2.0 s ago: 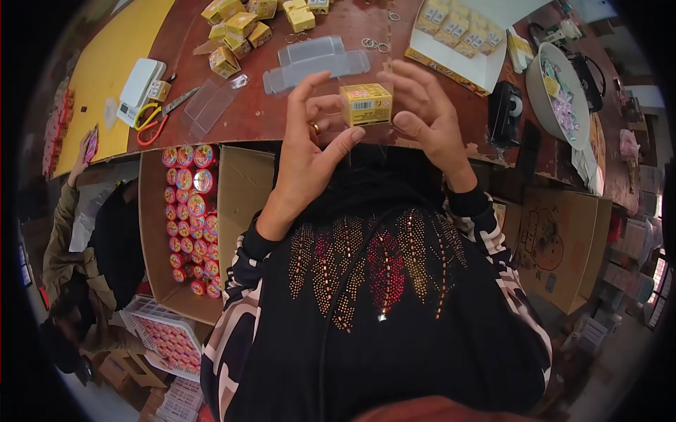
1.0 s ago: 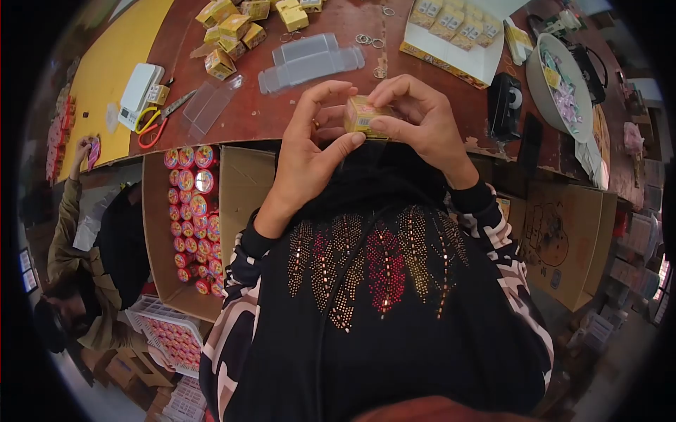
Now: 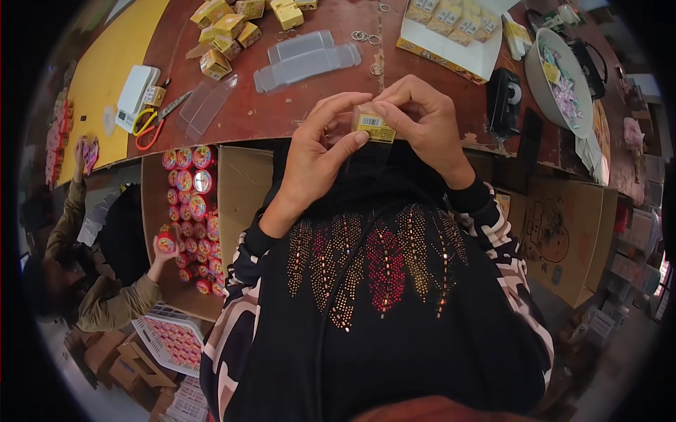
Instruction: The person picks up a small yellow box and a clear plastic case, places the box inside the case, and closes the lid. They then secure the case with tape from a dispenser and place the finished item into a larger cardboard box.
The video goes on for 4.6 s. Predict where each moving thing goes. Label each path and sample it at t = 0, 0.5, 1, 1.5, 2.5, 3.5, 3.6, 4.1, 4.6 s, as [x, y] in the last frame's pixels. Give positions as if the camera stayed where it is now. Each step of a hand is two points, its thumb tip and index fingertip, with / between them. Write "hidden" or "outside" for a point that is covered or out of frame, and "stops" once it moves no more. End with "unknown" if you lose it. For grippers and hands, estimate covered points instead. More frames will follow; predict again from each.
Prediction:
small yellow printed box: [374, 123] [368, 110] [333, 137] [289, 123] [366, 138] [373, 129] [369, 128] [373, 173] [367, 204]
clear plastic case: [371, 138] [368, 126] [355, 132] [288, 114] [372, 127] [378, 118] [373, 118] [374, 153] [368, 188]
yellow keychain toy: hidden hidden outside outside [397, 102] [409, 74] [392, 81] [371, 143] [368, 179]
left hand: [365, 137]/[364, 97] [359, 125]/[353, 96] [332, 152]/[332, 98] [289, 135]/[281, 95] [341, 130]/[380, 84] [371, 149]/[365, 97] [369, 147]/[361, 95] [370, 173]/[352, 103] [361, 182]/[360, 156]
right hand: [380, 108]/[380, 107] [380, 126]/[380, 92] [365, 56]/[353, 40] outside [399, 122]/[413, 82] [413, 98]/[440, 48] [398, 100]/[415, 57] [385, 159]/[391, 101] [375, 178]/[379, 154]

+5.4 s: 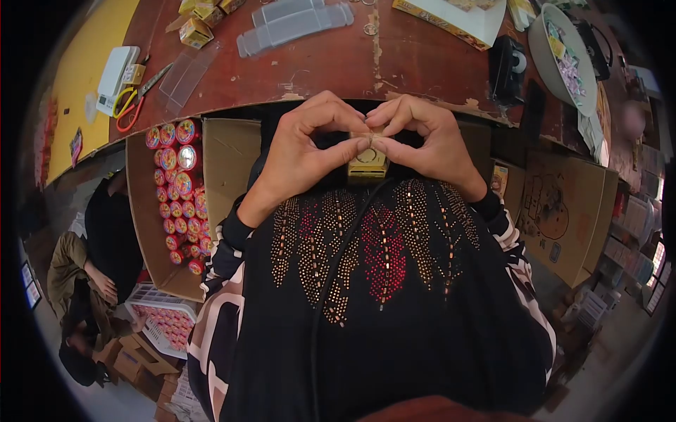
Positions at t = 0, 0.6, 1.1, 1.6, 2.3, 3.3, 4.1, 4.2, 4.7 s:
small yellow printed box: [367, 173] [368, 173] [373, 152] [385, 132] [395, 132] hidden [409, 98] [415, 99] [406, 95]
clear plastic case: [367, 158] [368, 155] [374, 128] [388, 109] [396, 108] [390, 72] [392, 103] [405, 106] [403, 103]
yellow keychain toy: [367, 151] [368, 150] [374, 120] [388, 102] [396, 99] [389, 73] [375, 107] [392, 118] [401, 125]
left hand: [365, 146]/[365, 132] [361, 134]/[365, 126] [359, 136]/[369, 113] [373, 118]/[383, 97] [380, 110]/[387, 84] [381, 101]/[392, 87] [384, 112]/[382, 61] [389, 122]/[392, 71] [387, 121]/[387, 77]
right hand: [380, 144]/[389, 136] [381, 131]/[383, 129] [501, 91]/[499, 80] [524, 90]/[519, 92] [519, 107]/[517, 106] [407, 92]/[417, 67] [413, 119]/[427, 52] [418, 121]/[431, 54] [524, 86]/[521, 90]

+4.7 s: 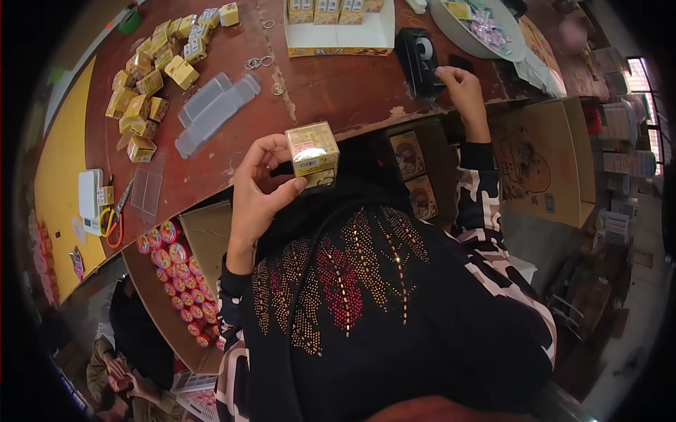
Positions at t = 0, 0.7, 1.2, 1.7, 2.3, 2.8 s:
small yellow printed box: [313, 149] [310, 146] [298, 134] [296, 136] [299, 140] [289, 143]
clear plastic case: [314, 157] [312, 155] [298, 139] [293, 140] [299, 144] [309, 142]
yellow keychain toy: [319, 177] [319, 175] [299, 157] [279, 155] [303, 146] [324, 139]
left hand: [305, 181]/[292, 140] [305, 178]/[293, 137] [298, 170]/[271, 132] [296, 167]/[265, 134] [301, 174]/[275, 139] [300, 175]/[281, 126]
right hand: [440, 69]/[441, 73] [442, 90]/[438, 91] [440, 88]/[441, 87] [321, 147]/[319, 111] [311, 168]/[293, 122] [337, 157]/[310, 101]

